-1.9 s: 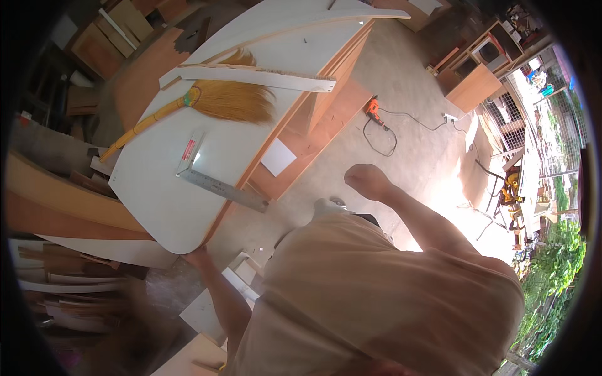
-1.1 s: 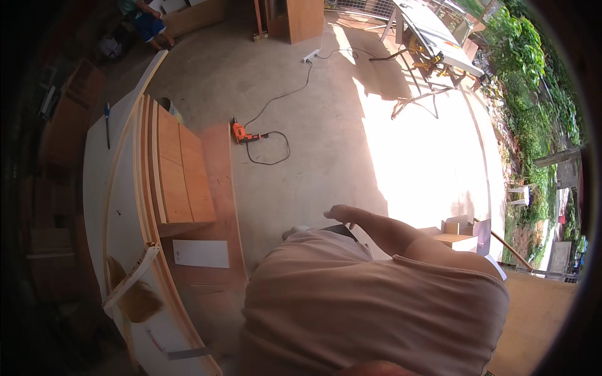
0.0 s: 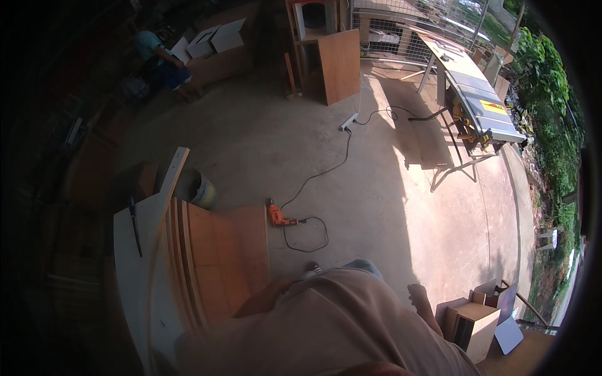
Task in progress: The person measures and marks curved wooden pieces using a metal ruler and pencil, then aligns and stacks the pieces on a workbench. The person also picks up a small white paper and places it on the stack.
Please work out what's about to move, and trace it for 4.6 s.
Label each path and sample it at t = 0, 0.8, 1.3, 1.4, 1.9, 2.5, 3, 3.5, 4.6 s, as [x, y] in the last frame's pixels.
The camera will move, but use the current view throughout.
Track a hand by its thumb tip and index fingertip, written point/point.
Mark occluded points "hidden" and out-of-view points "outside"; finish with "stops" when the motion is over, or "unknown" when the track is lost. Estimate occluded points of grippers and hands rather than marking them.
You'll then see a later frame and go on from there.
left hand: [304, 280]/[298, 280] [336, 195]/[328, 196] [338, 115]/[334, 122] [341, 97]/[335, 102] [349, 137]/[338, 148] [397, 162]/[394, 177] [430, 206]/[435, 209] [414, 242]/[417, 244] outside
right hand: [412, 290]/[412, 287] [439, 158]/[439, 160] [431, 88]/[432, 91] [431, 77]/[432, 80] [431, 58]/[433, 61] [380, 83]/[380, 84] [335, 135]/[334, 137] [319, 190]/[316, 191] outside

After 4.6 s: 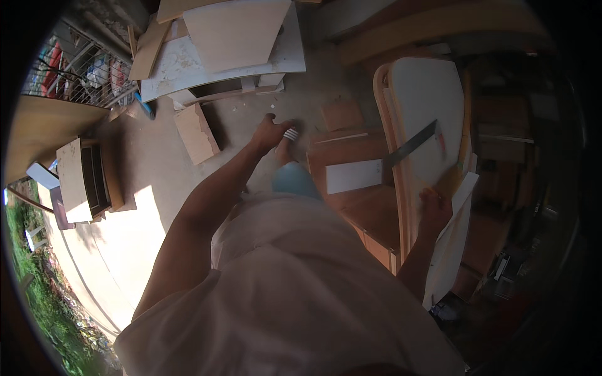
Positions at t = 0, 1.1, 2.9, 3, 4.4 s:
metal try square: [414, 143] [414, 143] [414, 143] [414, 143] [385, 31]
left hand: [291, 124]/[272, 118] [393, 94]/[371, 76] [393, 92]/[380, 74] [393, 91]/[381, 73] [390, 91]/[377, 101]
right hand: [432, 193]/[431, 188] [413, 45]/[408, 44] [405, 54]/[407, 50] [408, 48]/[409, 43] [371, 22]/[367, 21]

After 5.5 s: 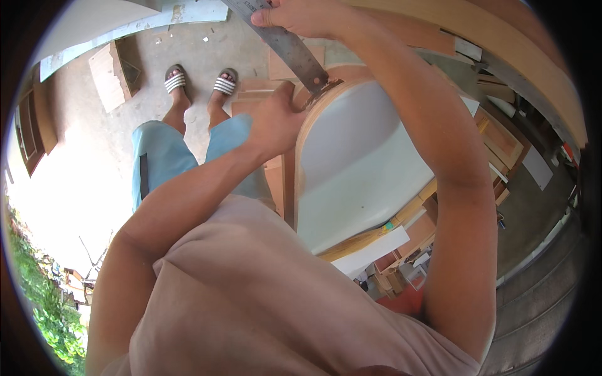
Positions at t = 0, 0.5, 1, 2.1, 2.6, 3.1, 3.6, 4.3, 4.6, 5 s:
metal try square: [268, 26] [270, 30] [265, 29] [267, 28] [266, 28] [268, 29] [278, 21] [297, 14] [245, 41] [212, 43]
left hand: [323, 107]/[292, 106] [324, 106]/[292, 102] [321, 105]/[294, 95] [324, 103]/[297, 90] [320, 100]/[293, 96] [322, 106]/[292, 99] [328, 109]/[298, 113] [326, 114]/[302, 110] [327, 113]/[308, 100] [326, 115]/[307, 100]
right hand: [256, 17]/[262, 16] [252, 16]/[256, 18] [248, 14]/[249, 11] [250, 14]/[250, 12] [250, 15]/[249, 12] [250, 16]/[249, 16] [265, 14]/[258, 12] outside [236, 28]/[226, 30] [227, 45]/[220, 50]

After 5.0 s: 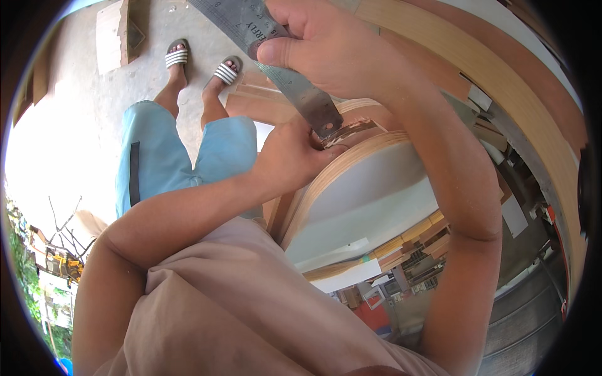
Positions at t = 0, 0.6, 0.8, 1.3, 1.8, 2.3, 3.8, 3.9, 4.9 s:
metal try square: [254, 39] [235, 40] [229, 41] [237, 34] [238, 35] [237, 35] [424, 39] [410, 40] [379, 38]
yellow pencil: hidden hidden hidden hidden hidden hidden [434, 74] [423, 73] [403, 66]
left hand: [342, 150]/[323, 125] [341, 148]/[325, 130] [342, 146]/[326, 129] [342, 143]/[327, 122] [341, 144]/[328, 125] [342, 145]/[325, 120] [339, 146]/[317, 131] [338, 147]/[316, 131] [330, 145]/[311, 130]
right hand: [265, 46]/[254, 48] [256, 60]/[251, 56] [246, 62]/[244, 57] [255, 44]/[253, 44] [260, 47]/[251, 48] [267, 49]/[249, 47] [436, 20]/[427, 19] [418, 14]/[411, 14] [372, 2]/outside

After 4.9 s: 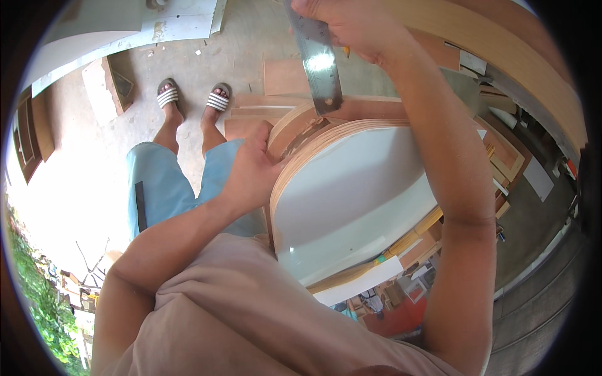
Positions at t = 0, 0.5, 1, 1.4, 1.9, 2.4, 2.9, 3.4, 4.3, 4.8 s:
metal try square: [310, 32] [304, 35] [305, 34] [304, 36] [309, 35] [304, 35] [307, 36] [302, 36] [413, 28] [514, 163]
yellow pencil: [347, 51] [343, 55] [343, 54] [342, 53] [346, 54] [344, 55] [346, 56] [344, 57] [423, 57] hidden
right hand: outside/[277, 2] [284, 6]/[276, 11] [281, 3]/[271, 5] [284, 5]/[275, 5] [287, 4]/[283, 7] [284, 6]/[281, 11] [286, 9]/[282, 14] [280, 10]/[274, 14] [423, 0]/outside [542, 154]/[539, 136]

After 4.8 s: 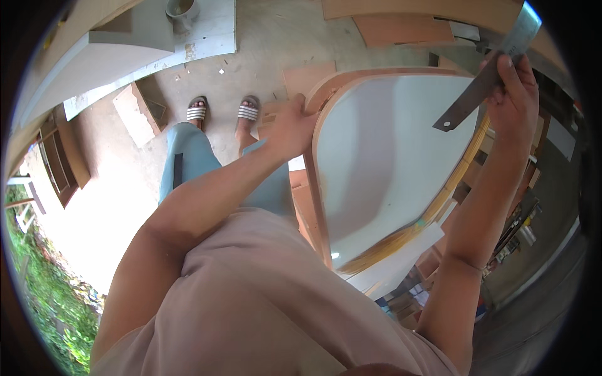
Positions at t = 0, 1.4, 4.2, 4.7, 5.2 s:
metal try square: [489, 77] [272, 270] [274, 249] [279, 242] [270, 240]
yellow pencil: hidden hidden [253, 211] [255, 205] [239, 206]
left hand: [328, 115]/[310, 117] [340, 77]/[330, 74] unknown
right hand: [506, 59]/[499, 48] [270, 258]/[267, 250] [265, 246]/[266, 234] [270, 238]/[274, 230] [260, 245]/[265, 232]

